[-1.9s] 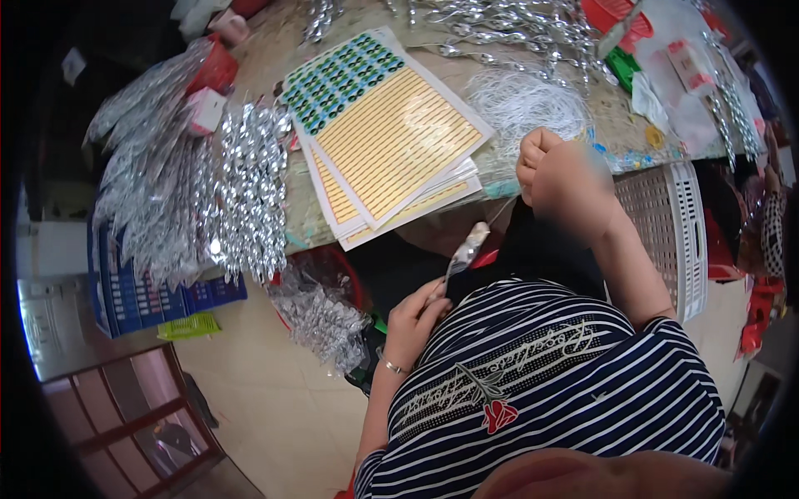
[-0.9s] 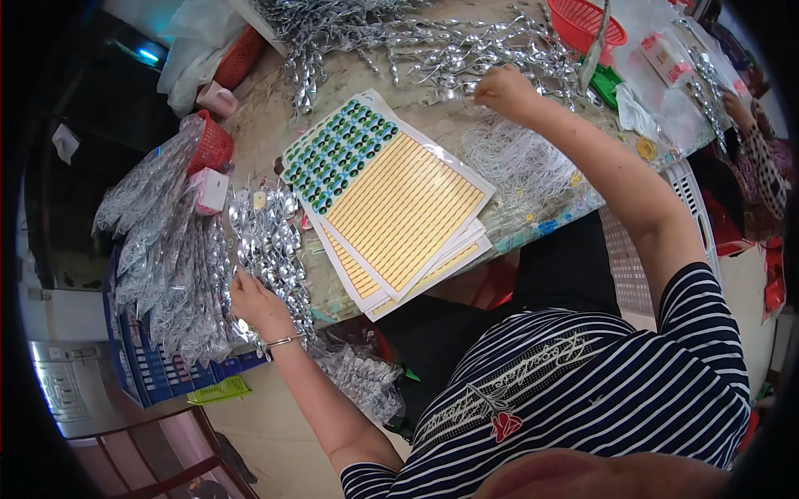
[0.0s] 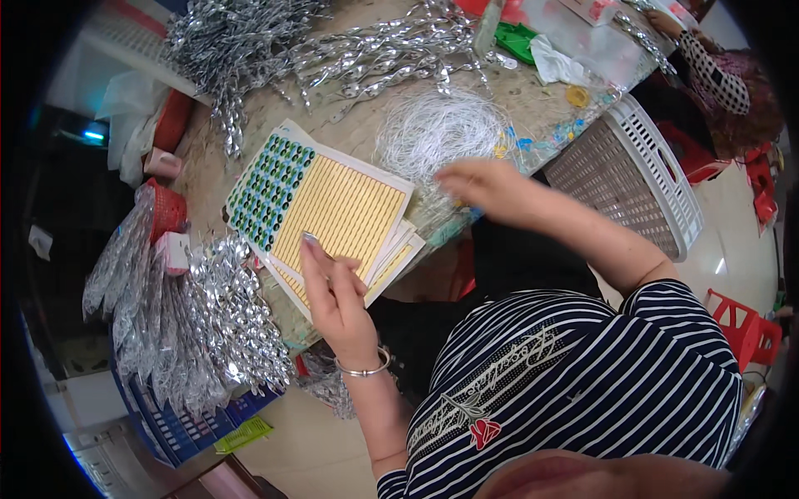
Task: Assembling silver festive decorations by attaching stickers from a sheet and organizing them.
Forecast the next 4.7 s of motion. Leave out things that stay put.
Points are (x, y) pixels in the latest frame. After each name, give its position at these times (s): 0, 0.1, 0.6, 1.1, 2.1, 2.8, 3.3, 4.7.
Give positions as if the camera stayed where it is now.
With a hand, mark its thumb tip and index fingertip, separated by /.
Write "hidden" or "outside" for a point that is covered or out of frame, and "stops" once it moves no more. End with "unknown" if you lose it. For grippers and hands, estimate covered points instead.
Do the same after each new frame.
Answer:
silver spiral ornament: (312, 245) (361, 263) (432, 295) (415, 301) (373, 320) (352, 337) (379, 330) (395, 313)
thin silver string: hidden hidden hidden (482, 176) (424, 285) (411, 298) (411, 303) (432, 307)
left hand: (337, 269)/(302, 241) (372, 284)/(345, 255) (437, 312)/(422, 283) (431, 309)/(414, 285) (411, 310)/(387, 288) (385, 324)/(368, 307) (424, 318)/(398, 283) (431, 309)/(431, 311)
right hand: (447, 189)/(439, 183) (507, 134)/(503, 121) (540, 103)/(545, 100) (484, 173)/(487, 185) (426, 251)/(419, 254) (442, 274)/(439, 272) (432, 293)/(433, 293) (441, 315)/(433, 308)

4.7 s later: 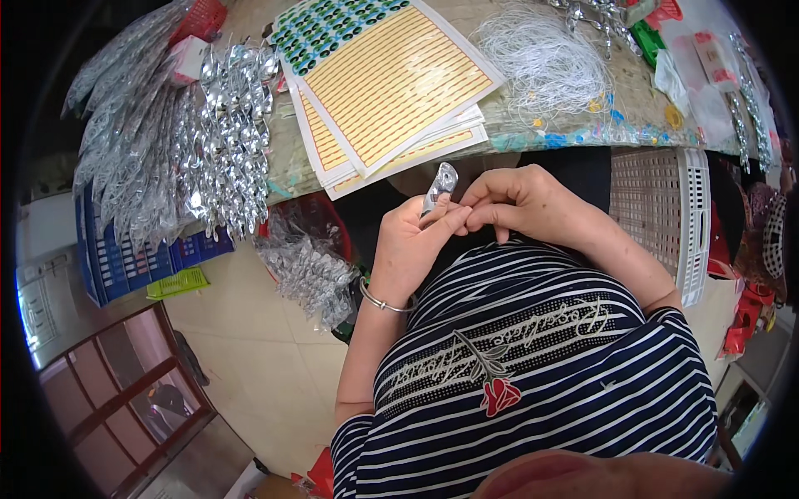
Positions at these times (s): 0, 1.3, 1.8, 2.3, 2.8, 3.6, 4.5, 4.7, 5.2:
silver spiral ornament: (438, 190) (440, 183) (443, 184) (438, 183) (440, 183) (458, 186) (371, 263) (344, 281) (357, 267)
thin silver string: (464, 208) (460, 172) (460, 171) (459, 165) (453, 179) (472, 189) (470, 204) (462, 217) (472, 201)
left hand: (462, 210)/(457, 214) (446, 211)/(439, 179) (447, 211)/(442, 180) (443, 211)/(437, 176) (445, 211)/(438, 179) (447, 219)/(449, 180) (467, 217)/(471, 208) (427, 228)/(431, 222) (450, 211)/(456, 203)
right hand: (473, 221)/(465, 210) (478, 171)/(482, 167) (476, 173)/(479, 167) (479, 163)/(484, 162) (471, 182)/(475, 175) (467, 198)/(463, 173) (468, 200)/(464, 201) (505, 204)/(506, 201) (495, 195)/(495, 194)

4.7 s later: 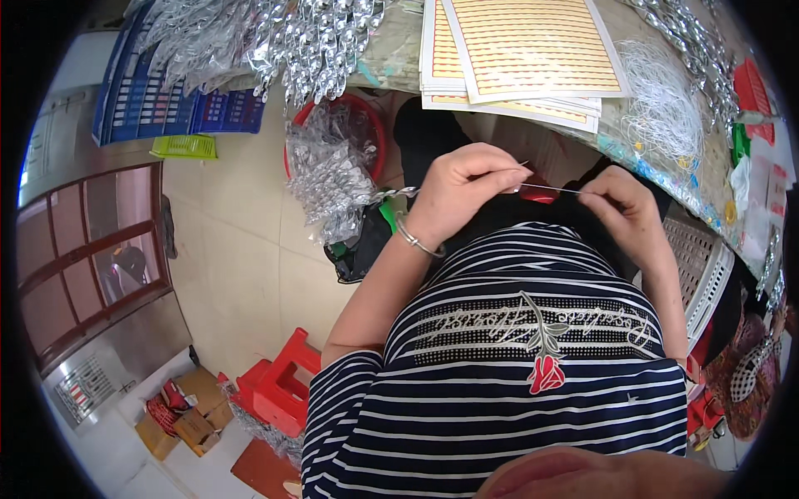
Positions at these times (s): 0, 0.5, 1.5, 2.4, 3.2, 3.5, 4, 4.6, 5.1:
silver spiral ornament: (404, 192) (435, 183) (452, 174) (450, 169) (454, 167) (443, 168) (445, 164) (452, 171) (461, 167)
thin silver string: (551, 188) (578, 178) (586, 160) (565, 173) (569, 171) (579, 170) (585, 152) (562, 145) (568, 154)
left hand: (517, 180)/(522, 176) (554, 175)/(560, 172) (554, 177)/(560, 177) (559, 178)/(564, 173) (559, 176)/(564, 175) (561, 178)/(564, 173) (557, 173)/(561, 167) (557, 157)/(561, 159) (561, 167)/(560, 167)
right hand: (590, 198)/(592, 197) (601, 184)/(601, 184) (620, 139)/(605, 138) (576, 171)/(571, 166) (583, 177)/(576, 168) (600, 170)/(604, 163) (615, 165)/(603, 168) (573, 180)/(580, 171) (574, 156)/(572, 161)

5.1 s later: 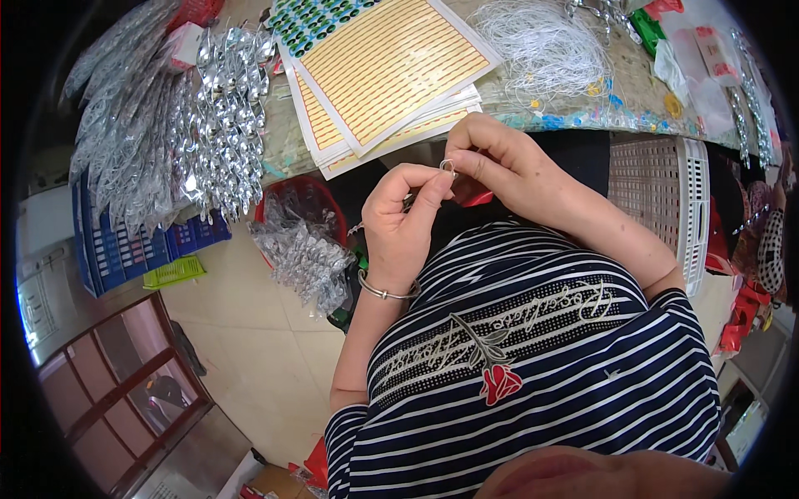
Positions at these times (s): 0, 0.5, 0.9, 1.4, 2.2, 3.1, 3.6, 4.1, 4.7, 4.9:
silver spiral ornament: (356, 228) (355, 229) (356, 225) (357, 222) (356, 224) (444, 210) (185, 128) (198, 97) hidden hidden
thin silver string: (447, 163) (443, 162) (441, 166) (444, 170) (454, 177) (477, 163) hidden hidden hidden hidden
left hand: (444, 180)/(446, 179) (440, 177)/(446, 173) (445, 182)/(446, 179) (445, 183)/(445, 179) (449, 188)/(450, 181) (428, 248)/(426, 221) (204, 174)/(186, 154) (207, 128)/(191, 108) (234, 114)/(211, 94) (275, 93)/(252, 66)
right hand: (452, 162)/(456, 166) (459, 146)/(449, 149) (465, 175)/(460, 164) (457, 174)/(463, 168) (459, 168)/(455, 168) (515, 78)/(510, 86) (483, 98)/(472, 105) outside outside unknown

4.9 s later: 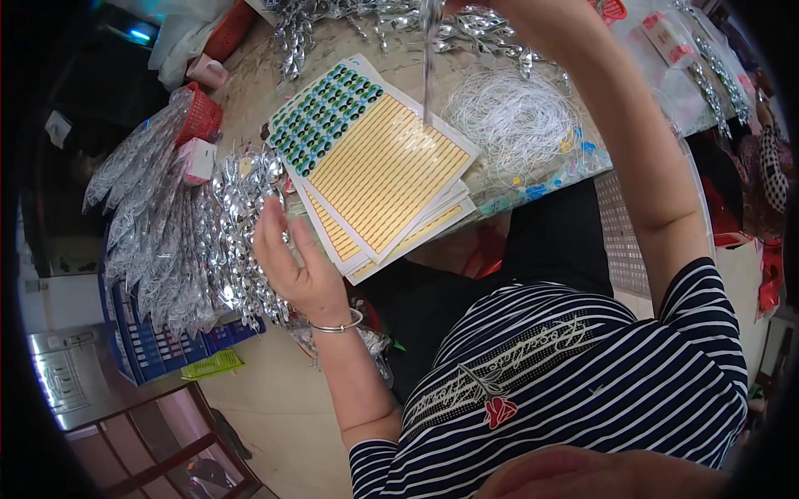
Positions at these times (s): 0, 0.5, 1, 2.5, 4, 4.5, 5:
silver spiral ornament: (429, 44) (387, 179) (434, 241) (365, 177) (410, 218) (422, 224) (426, 227)
left hand: (297, 223)/(273, 202) (390, 201)/(379, 166) (438, 259)/(439, 253) (399, 185)/(397, 184) (417, 243)/(420, 222) (435, 250)/(420, 219) (439, 251)/(427, 220)
right hand: outside (443, 246)/(437, 251) (515, 188)/(519, 183) (417, 154)/(413, 154) (452, 201)/(443, 202) (448, 211)/(444, 208) (449, 208)/(449, 197)

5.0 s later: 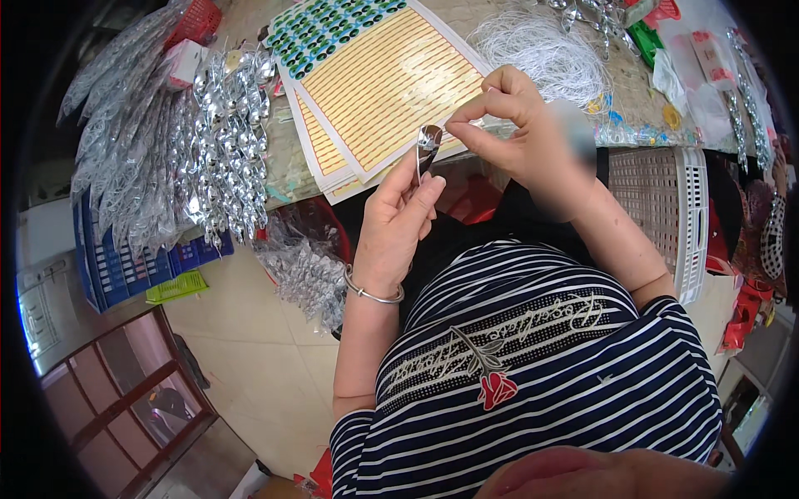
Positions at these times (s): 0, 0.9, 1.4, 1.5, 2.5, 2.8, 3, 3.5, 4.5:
silver spiral ornament: (427, 151) (426, 155) (431, 160) (432, 160) (442, 192) (443, 204) (427, 215) (385, 247) (347, 268)
thin silver string: (442, 127) (437, 139) (437, 141) (438, 140) (448, 181) (447, 199) (438, 206) (455, 193) (450, 193)
left hand: (438, 180)/(428, 144) (439, 183)/(433, 152) (447, 191)/(431, 149) (450, 193)/(431, 146) (443, 211)/(446, 174) (439, 198)/(443, 187) (425, 206)/(428, 202) (383, 236)/(387, 232) (431, 210)/(438, 203)
right hand: (459, 133)/(461, 121) (455, 145)/(455, 136) (452, 146)/(457, 138) (453, 146)/(456, 137) (451, 161)/(456, 167) (442, 180)/(445, 182) (458, 200)/(452, 175) (540, 145)/(539, 143) (464, 175)/(464, 176)

